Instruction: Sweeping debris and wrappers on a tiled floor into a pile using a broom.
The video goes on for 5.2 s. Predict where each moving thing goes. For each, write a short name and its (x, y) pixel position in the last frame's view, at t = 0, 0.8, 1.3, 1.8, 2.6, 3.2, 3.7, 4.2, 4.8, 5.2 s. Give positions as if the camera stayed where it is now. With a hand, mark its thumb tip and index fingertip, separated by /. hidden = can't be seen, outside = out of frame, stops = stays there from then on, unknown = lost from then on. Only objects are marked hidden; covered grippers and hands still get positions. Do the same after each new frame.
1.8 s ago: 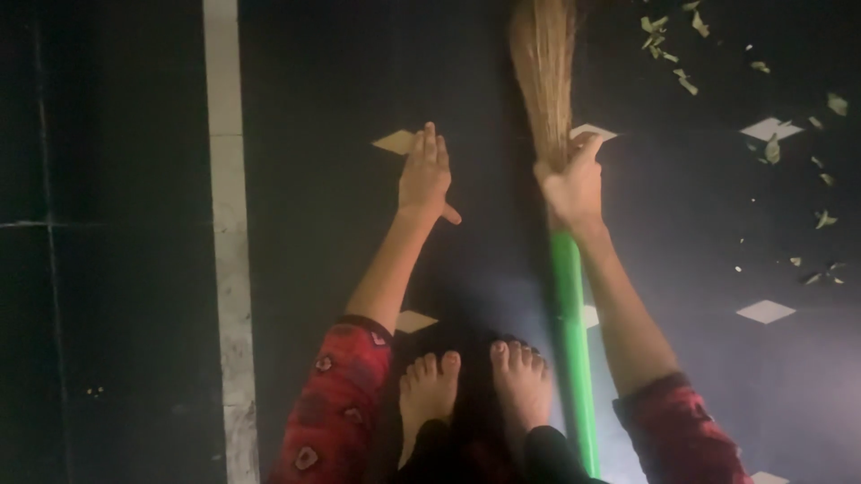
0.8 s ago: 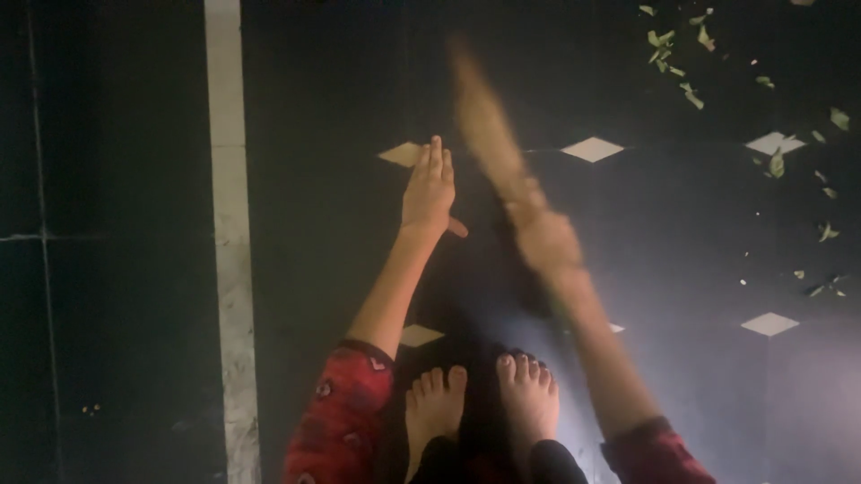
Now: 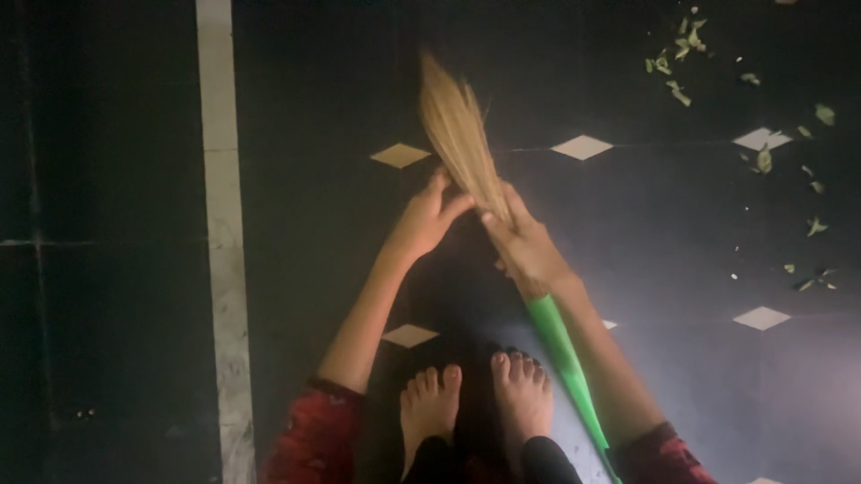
straw broom with green handle: (529, 276) (527, 274) (609, 259) (600, 266) (600, 260) (620, 245) (537, 265) (548, 257) (525, 198) (516, 199)
left hand: (470, 201)/(445, 164) (442, 176)/(431, 155) (421, 211)/(423, 165) (433, 226)/(427, 160) (418, 228)/(413, 148) (409, 234)/(389, 149) (411, 218)/(405, 128) (426, 225)/(418, 133) stops
right hand: (484, 215)/(504, 181) (473, 210)/(486, 165) (593, 188)/(625, 150) (563, 206)/(579, 182) (575, 192)/(598, 166) (589, 181)/(602, 163) (514, 210)/(532, 205) (516, 174)/(538, 134) (493, 137)/(490, 127) (490, 114)/(497, 123)

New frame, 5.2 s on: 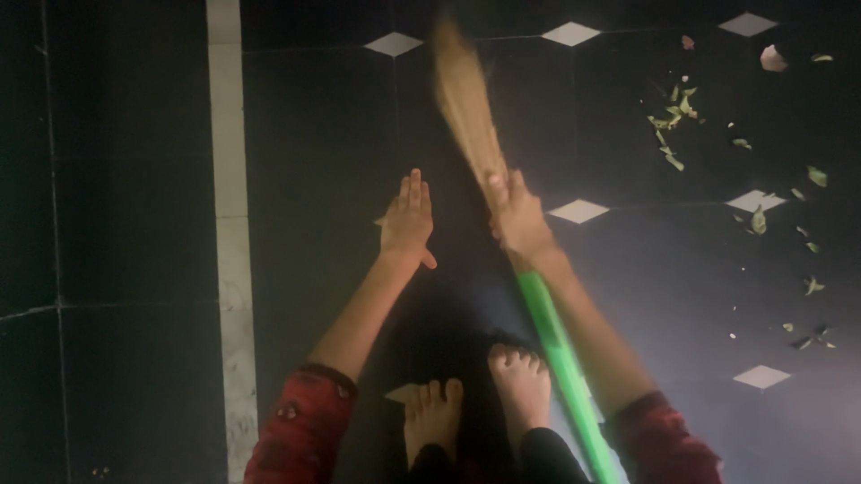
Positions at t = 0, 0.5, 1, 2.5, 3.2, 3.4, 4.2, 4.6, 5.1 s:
straw broom with green handle: (519, 253) (514, 270) (537, 268) (531, 293) (491, 280) (507, 274) (565, 265) (555, 271) (536, 266)
left hand: (431, 268)/(422, 182) (477, 188)/(470, 164) (480, 175)/(472, 170) (482, 182)/(475, 177) (444, 190)/(449, 182) (443, 192)/(439, 180) (444, 259)/(444, 191) (443, 264)/(445, 188) (440, 249)/(436, 176)
right hand: (493, 173)/(500, 176) (476, 199)/(480, 189) (505, 247)/(493, 196) (496, 252)/(520, 208) (468, 252)/(480, 216) (474, 227)/(492, 184) (542, 206)/(558, 173) (522, 213)/(532, 186) (496, 223)/(507, 191)

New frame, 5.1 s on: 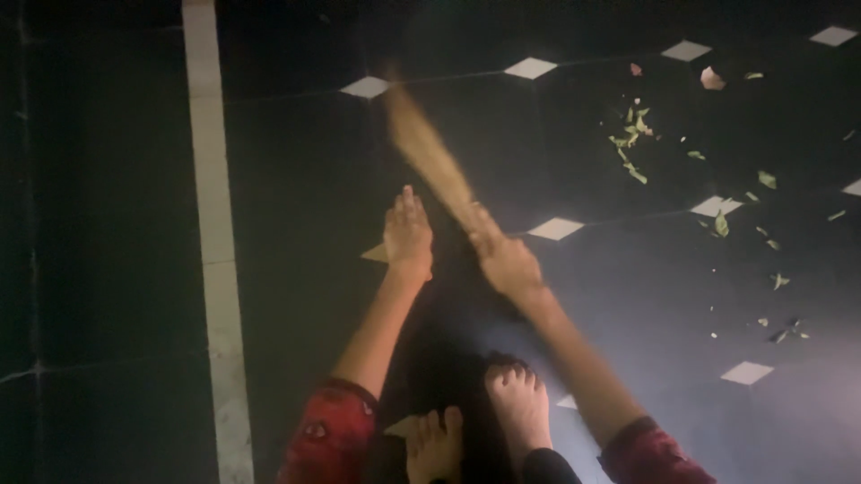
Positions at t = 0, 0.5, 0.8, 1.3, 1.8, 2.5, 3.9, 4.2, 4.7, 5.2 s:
straw broom with green handle: (518, 276) (526, 248) (540, 260) (506, 320) (516, 339) (546, 312) (523, 269) (550, 229) (549, 259) (566, 222)
left hand: (423, 269)/(413, 198) (422, 278)/(408, 195) (425, 278)/(408, 196) (421, 276)/(407, 195) (422, 271)/(409, 200) (424, 271)/(397, 193) (412, 242)/(401, 185) (392, 237)/(377, 170) (411, 201)/(402, 110) (419, 199)/(406, 111)
right hand: (476, 236)/(483, 206) (500, 215)/(514, 194) (500, 201)/(510, 182) (462, 265)/(474, 225) (471, 302)/(473, 263) (509, 248)/(520, 217) (477, 217)/(481, 187) (514, 179)/(523, 157) (514, 217)/(519, 183) (543, 159)/(557, 125)

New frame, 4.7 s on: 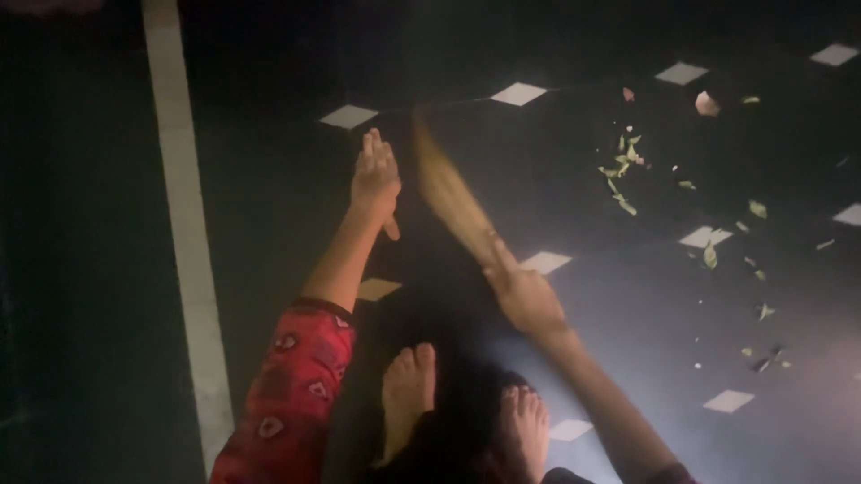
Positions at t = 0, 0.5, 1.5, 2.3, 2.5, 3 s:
straw broom with green handle: (531, 309) (549, 267) (452, 208) (542, 228) (586, 204) (492, 188)
left hand: (394, 241)/(383, 148) (401, 239)/(387, 148) (379, 225)/(383, 157) (373, 176)/(367, 130) (375, 185)/(366, 130) (316, 166)/(305, 123)
right hand: (496, 265)/(502, 229) (527, 202)/(541, 166) (373, 155)/(375, 127) (513, 166)/(515, 166) (562, 134)/(579, 108) (455, 126)/(455, 134)

